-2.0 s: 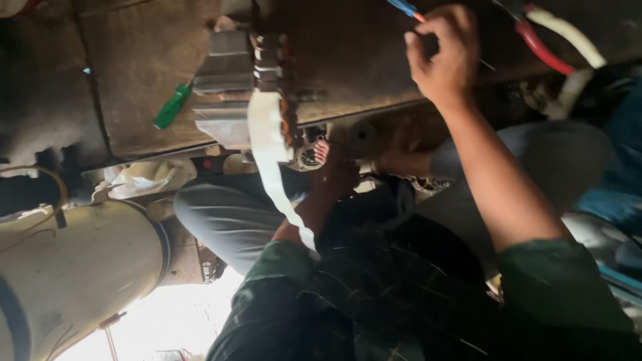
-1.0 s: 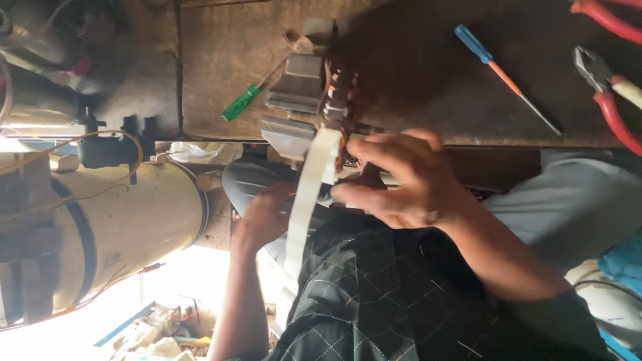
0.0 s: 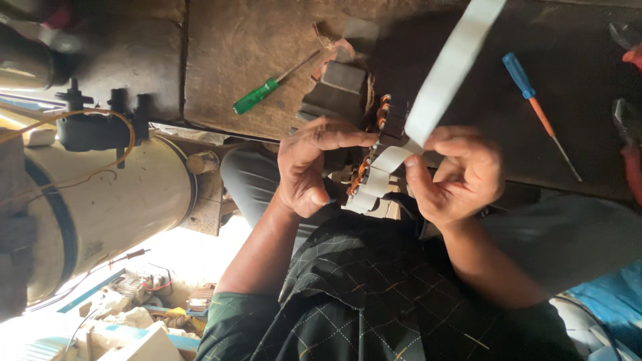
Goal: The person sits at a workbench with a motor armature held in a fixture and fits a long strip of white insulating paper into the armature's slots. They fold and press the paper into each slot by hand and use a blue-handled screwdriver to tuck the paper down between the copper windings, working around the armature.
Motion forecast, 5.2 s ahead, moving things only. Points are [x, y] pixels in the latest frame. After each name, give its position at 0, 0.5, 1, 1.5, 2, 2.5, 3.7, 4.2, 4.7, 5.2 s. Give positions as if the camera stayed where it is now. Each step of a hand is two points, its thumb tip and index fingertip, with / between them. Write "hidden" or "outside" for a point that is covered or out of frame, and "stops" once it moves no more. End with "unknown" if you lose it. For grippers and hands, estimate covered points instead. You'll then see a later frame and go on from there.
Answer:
white insulating paper strip: [429, 108] [488, 185] [484, 144] [432, 118] [396, 106] [370, 106] [369, 113] [383, 109] [398, 106] [381, 157]
left hand: [325, 201]/[360, 139] [332, 186]/[363, 137] [341, 188]/[367, 141] [371, 162]/[366, 135] [372, 173]/[371, 153] [374, 162]/[380, 145] [357, 164]/[344, 160] [364, 171]/[365, 138] [361, 186]/[371, 128] [352, 192]/[369, 123]
right hand: [416, 155]/[450, 144] [411, 155]/[435, 146] [418, 152]/[436, 149] [402, 150]/[405, 153] [397, 153]/[431, 112] [388, 130]/[428, 97] [373, 153]/[406, 137] [405, 111]/[407, 95] [406, 133]/[417, 127] [402, 130]/[437, 114]

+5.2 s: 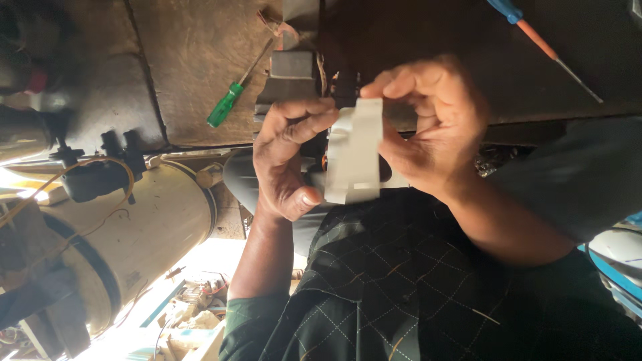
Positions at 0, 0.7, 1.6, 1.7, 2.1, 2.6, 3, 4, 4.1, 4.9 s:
white insulating paper strip: [361, 140] [344, 136] [374, 90] [336, 96] [354, 94] [330, 97] [376, 98] [366, 96] [365, 96] [358, 94]
left hand: [317, 199]/[329, 116] [302, 204]/[324, 111] [298, 207]/[317, 116] [307, 198]/[320, 114] [299, 196]/[314, 115] [300, 191]/[313, 117] [296, 189]/[312, 114] [288, 192]/[311, 115] [290, 189]/[312, 114] [292, 198]/[319, 117]
right hand: [365, 115]/[394, 90] [376, 114]/[402, 89] [375, 106]/[396, 95] [380, 103]/[397, 94] [376, 107]/[388, 89] [381, 111]/[393, 92] [373, 110]/[393, 103] [363, 114]/[370, 95] [366, 112]/[371, 93] [370, 89]/[393, 89]

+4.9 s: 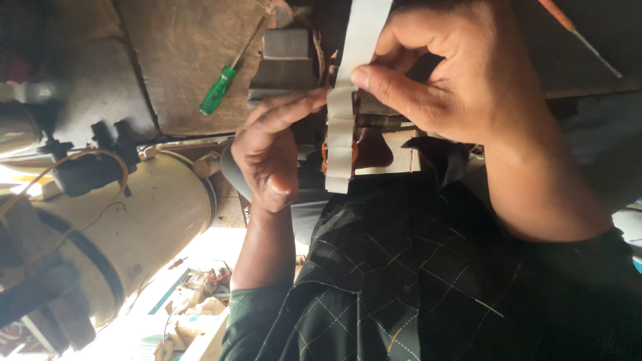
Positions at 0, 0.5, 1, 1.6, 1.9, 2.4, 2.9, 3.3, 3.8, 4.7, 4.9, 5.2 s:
white insulating paper strip: [348, 76] [338, 82] [345, 105] stops
thin copper wire: hidden hidden hidden [367, 151] [376, 174] [366, 131] [391, 192] hidden hidden hidden [434, 208] [406, 186]
left hand: [281, 190]/[309, 102] [280, 193]/[314, 101] [292, 202]/[291, 155] [340, 194]/[339, 196] [363, 207]/[352, 205] [314, 120]/[301, 119] [375, 248]/[395, 234] [314, 129]/[307, 125] [318, 136]/[315, 130] [312, 167]/[312, 171] [329, 175]/[314, 164] [314, 147]/[316, 155]
right hand: [362, 70]/[387, 69] [344, 81]/[374, 80] [395, 175]/[399, 165] [435, 120]/[419, 122] [416, 161]/[404, 159] [395, 122]/[389, 118] [437, 256]/[423, 259] [425, 115]/[416, 107] [408, 116]/[399, 117] [408, 142]/[391, 137] [543, 244]/[518, 240] [423, 134]/[406, 131]

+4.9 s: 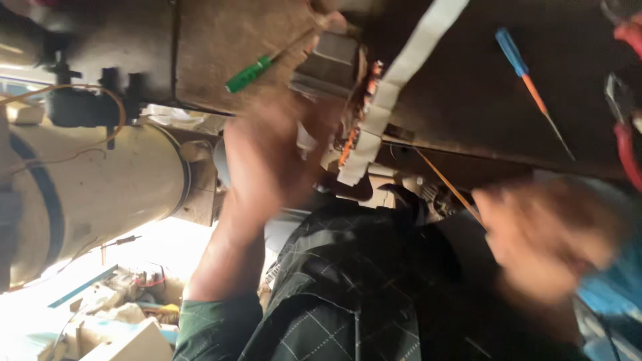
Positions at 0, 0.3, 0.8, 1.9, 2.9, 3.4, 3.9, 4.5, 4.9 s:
thin copper wire: [446, 183] [422, 166] [390, 142] hidden hidden hidden [389, 140] [439, 190] [433, 176]
left hand: [363, 135]/[357, 118] [351, 114]/[348, 124] [345, 121]/[341, 130] [379, 230]/[387, 214] [355, 135]/[343, 154] [341, 120]/[331, 132] [356, 117]/[345, 119] [387, 192]/[400, 185] [362, 136]/[356, 135]
right hand: [526, 236]/[506, 231] [437, 136]/[422, 132] [435, 148]/[422, 142] [457, 201]/[443, 197] [415, 149]/[402, 148] [396, 123]/[376, 114] [422, 145]/[412, 141] [496, 234]/[470, 217] [505, 233]/[477, 212]

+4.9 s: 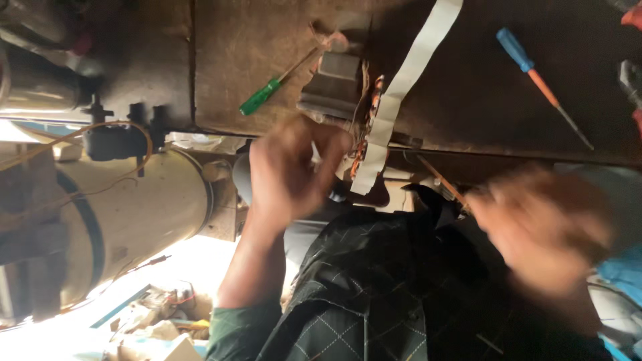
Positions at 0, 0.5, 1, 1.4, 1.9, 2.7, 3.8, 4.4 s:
thin copper wire: [441, 178] [457, 203] [465, 220] [450, 198] [453, 210] [393, 149] [443, 191] hidden
left hand: [369, 144]/[363, 144] [370, 170]/[358, 157] [381, 211]/[374, 214] [342, 148]/[348, 132] [395, 215]/[395, 178] [363, 118]/[356, 118] [388, 193]/[395, 196] [399, 233]/[397, 213]
right hand: [520, 230]/[489, 211] [507, 207]/[467, 186] [502, 218]/[488, 218] [524, 262]/[494, 255] [551, 256]/[507, 248] [433, 153]/[420, 150] [514, 232]/[487, 227] [425, 173]/[417, 174]

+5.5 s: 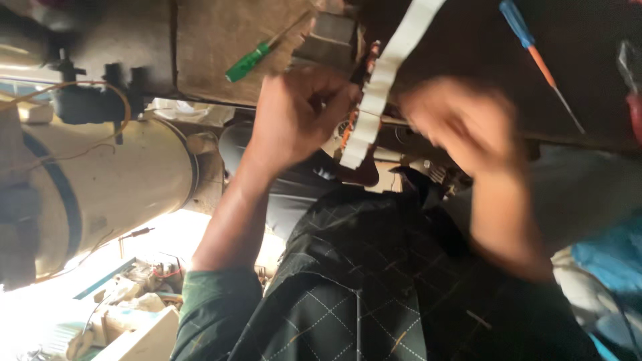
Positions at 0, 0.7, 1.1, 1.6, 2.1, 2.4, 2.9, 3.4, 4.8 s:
thin copper wire: [389, 118] [411, 141] [437, 169] [448, 160] [409, 127] [430, 142] hidden hidden [405, 110]
left hand: [351, 91]/[344, 89] [398, 198]/[391, 193] [365, 150]/[367, 145] [380, 194]/[391, 191] [410, 211]/[418, 200] [358, 86]/[356, 84] [350, 100]/[347, 82] [370, 82]/[366, 74] [384, 69]/[382, 68]
right hand: [422, 108]/[414, 95] [494, 193]/[476, 189] [499, 211]/[483, 204] [485, 206]/[472, 199] [494, 202]/[484, 192] [466, 161]/[453, 148] [421, 123]/[403, 110] [440, 112]/[423, 102] [438, 114]/[433, 117]

